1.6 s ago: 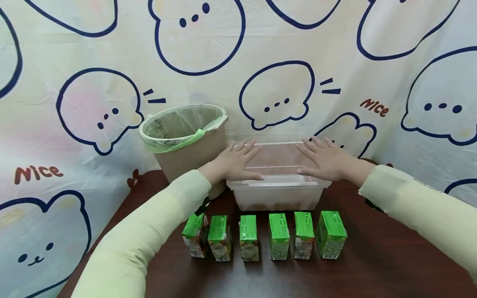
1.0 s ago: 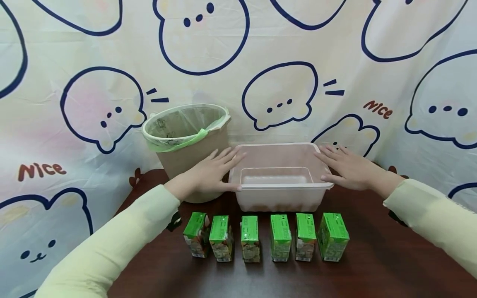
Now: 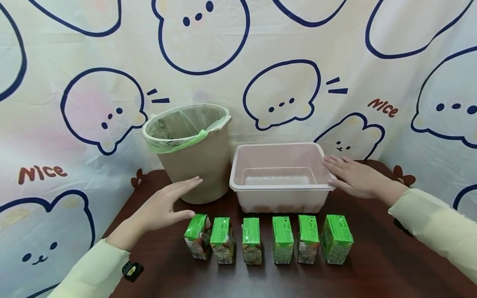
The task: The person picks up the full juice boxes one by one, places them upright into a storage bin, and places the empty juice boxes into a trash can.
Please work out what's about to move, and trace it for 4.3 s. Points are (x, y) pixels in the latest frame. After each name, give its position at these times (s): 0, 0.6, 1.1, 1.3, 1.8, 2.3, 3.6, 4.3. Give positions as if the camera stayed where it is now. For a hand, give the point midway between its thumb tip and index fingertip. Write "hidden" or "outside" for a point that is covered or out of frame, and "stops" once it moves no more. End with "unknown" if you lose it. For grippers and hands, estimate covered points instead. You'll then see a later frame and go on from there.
green juice box: (198, 238) (198, 238) (199, 236) (199, 237) (199, 237) (194, 229) (233, 174) (289, 156)
left hand: (195, 198) (195, 224) (196, 227) (197, 228) (199, 228) (193, 219) (235, 158) (292, 140)

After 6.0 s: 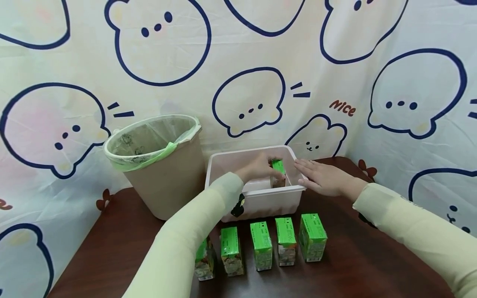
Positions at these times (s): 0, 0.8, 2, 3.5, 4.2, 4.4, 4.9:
left hand: (280, 169) (281, 177) (278, 171) (225, 187) (198, 222) (197, 238) (201, 248)

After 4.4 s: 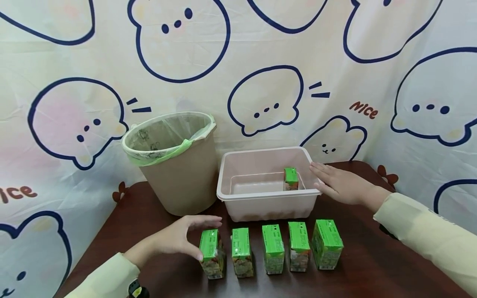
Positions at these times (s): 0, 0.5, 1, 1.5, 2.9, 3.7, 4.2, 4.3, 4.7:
green juice box: (212, 254) (211, 254) (208, 240) (212, 202) (269, 169) (275, 176) stops
left hand: (209, 237) (212, 247) (210, 231) (212, 188) (272, 155) (278, 169) (279, 172) stops

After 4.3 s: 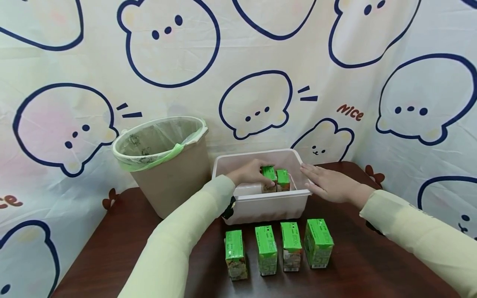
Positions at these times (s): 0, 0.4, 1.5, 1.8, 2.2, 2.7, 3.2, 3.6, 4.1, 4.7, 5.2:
green juice box: (236, 255) (236, 255) (236, 255) (236, 255) (236, 255) (236, 255) (236, 255) (236, 254) (235, 254) (232, 224) (235, 177)
left hand: (270, 174) (270, 176) (267, 174) (260, 170) (246, 173) (234, 205) (236, 241) (238, 248) (239, 245) (233, 212) (235, 159)

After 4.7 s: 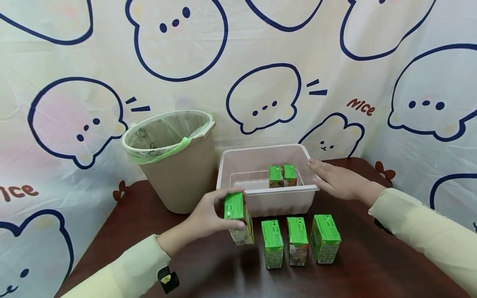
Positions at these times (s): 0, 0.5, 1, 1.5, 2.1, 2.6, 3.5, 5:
green juice box: (238, 219) (242, 172) (252, 159) (254, 167) (256, 174) (257, 177) stops
left hand: (240, 207) (242, 154) (253, 145) (257, 155) (259, 169) (261, 174) (259, 174) (232, 164)

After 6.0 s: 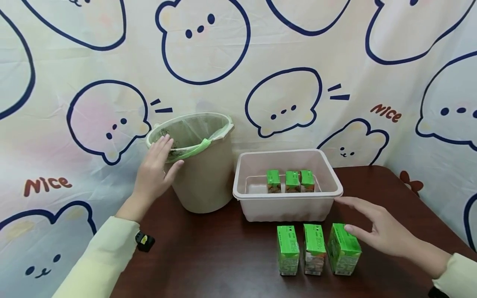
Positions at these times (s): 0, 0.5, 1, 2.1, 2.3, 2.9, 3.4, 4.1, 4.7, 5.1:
green juice box: (344, 249) (344, 249) (344, 249) (345, 204) (338, 191) (277, 147) (230, 118) (195, 119) (194, 126) (193, 130)
right hand: (336, 212) (342, 223) (337, 235) (339, 196) (332, 183) (272, 139) (224, 110) (187, 112) (185, 124) (184, 128)

